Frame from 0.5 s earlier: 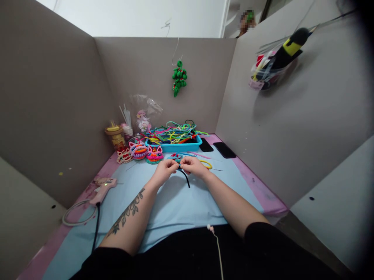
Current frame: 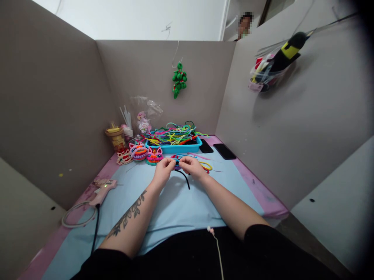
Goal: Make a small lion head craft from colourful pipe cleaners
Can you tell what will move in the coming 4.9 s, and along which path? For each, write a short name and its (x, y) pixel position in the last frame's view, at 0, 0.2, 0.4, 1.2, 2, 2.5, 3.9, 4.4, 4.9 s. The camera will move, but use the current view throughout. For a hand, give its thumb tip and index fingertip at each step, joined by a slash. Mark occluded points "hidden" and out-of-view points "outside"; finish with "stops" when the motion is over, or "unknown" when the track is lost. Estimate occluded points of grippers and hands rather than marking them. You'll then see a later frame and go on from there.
right hand: (187, 165)/(189, 167) (188, 165)/(191, 168) (188, 165)/(190, 166) (188, 164)/(190, 164) (188, 166)/(188, 166) (188, 167)/(188, 168) (187, 164)/(188, 164) (187, 164)/(187, 164) (188, 164)/(188, 160)

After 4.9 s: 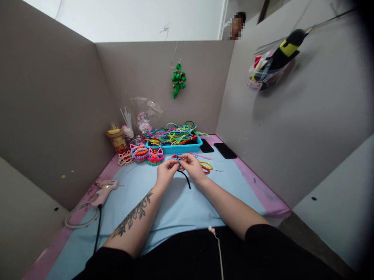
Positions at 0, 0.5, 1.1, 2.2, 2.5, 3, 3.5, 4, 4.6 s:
right hand: (189, 164)/(188, 160) (189, 166)/(187, 162) (188, 165)/(188, 163) (190, 164)/(191, 166) (190, 163)/(191, 165) (189, 165)/(191, 168) (187, 166)/(189, 168) (188, 165)/(188, 166) (188, 168)/(185, 164)

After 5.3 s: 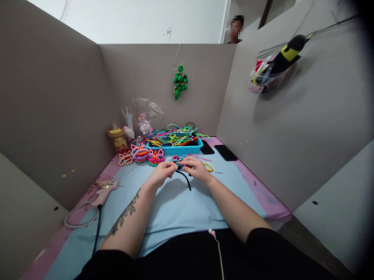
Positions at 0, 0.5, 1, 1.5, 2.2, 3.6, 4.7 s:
left hand: (186, 170)/(184, 173) (186, 172)/(184, 175) (187, 168)/(185, 170) (187, 167)/(187, 169) (188, 169)/(185, 171) (182, 168)/(186, 167) (181, 165)/(184, 161)
right hand: (190, 171)/(186, 166) (190, 173)/(187, 172) (189, 167)/(188, 165) (189, 167)/(188, 165) (188, 169)/(185, 167) (191, 166)/(191, 170) (191, 165)/(194, 167)

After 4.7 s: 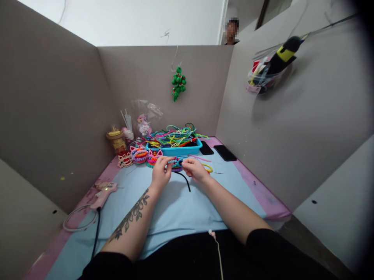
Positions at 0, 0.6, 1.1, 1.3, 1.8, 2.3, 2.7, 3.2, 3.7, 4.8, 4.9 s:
left hand: (181, 166)/(183, 161) (186, 168)/(185, 170) (186, 168)/(185, 169) (187, 168)/(185, 170) (187, 169)/(185, 171) (185, 166)/(184, 168) (184, 164)/(183, 166) (183, 164)/(182, 166) (186, 166)/(185, 168) (187, 170)/(185, 171) (187, 171)/(186, 172)

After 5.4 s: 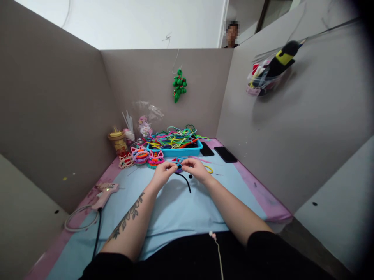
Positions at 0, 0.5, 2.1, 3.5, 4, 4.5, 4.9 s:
pink hot glue gun: (105, 194) (105, 194) hidden (157, 177) stops

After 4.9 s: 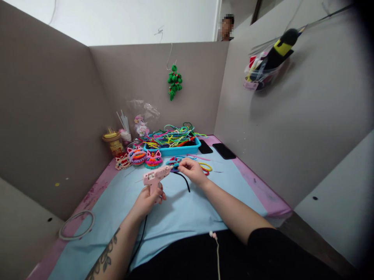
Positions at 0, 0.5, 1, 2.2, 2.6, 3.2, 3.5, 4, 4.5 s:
small teal and black pipe cleaner coil: (176, 165) (176, 165) (177, 165) (183, 160) (181, 159) (182, 158) (181, 160) stops
pink hot glue gun: (155, 177) (155, 177) (156, 178) (149, 177) (102, 189) stops
left hand: (171, 190)/(170, 193) (171, 191)/(170, 193) (172, 191)/(170, 193) (157, 186)/(156, 179) (112, 192)/(104, 196) (181, 166)/(179, 167) (177, 164)/(174, 161) (185, 167)/(179, 161) (193, 172)/(183, 160)
right hand: (188, 169)/(189, 172) (188, 169)/(189, 172) (188, 168)/(189, 171) (193, 162)/(195, 165) (192, 163)/(194, 165) (193, 160)/(194, 163) (192, 162)/(193, 164) stops

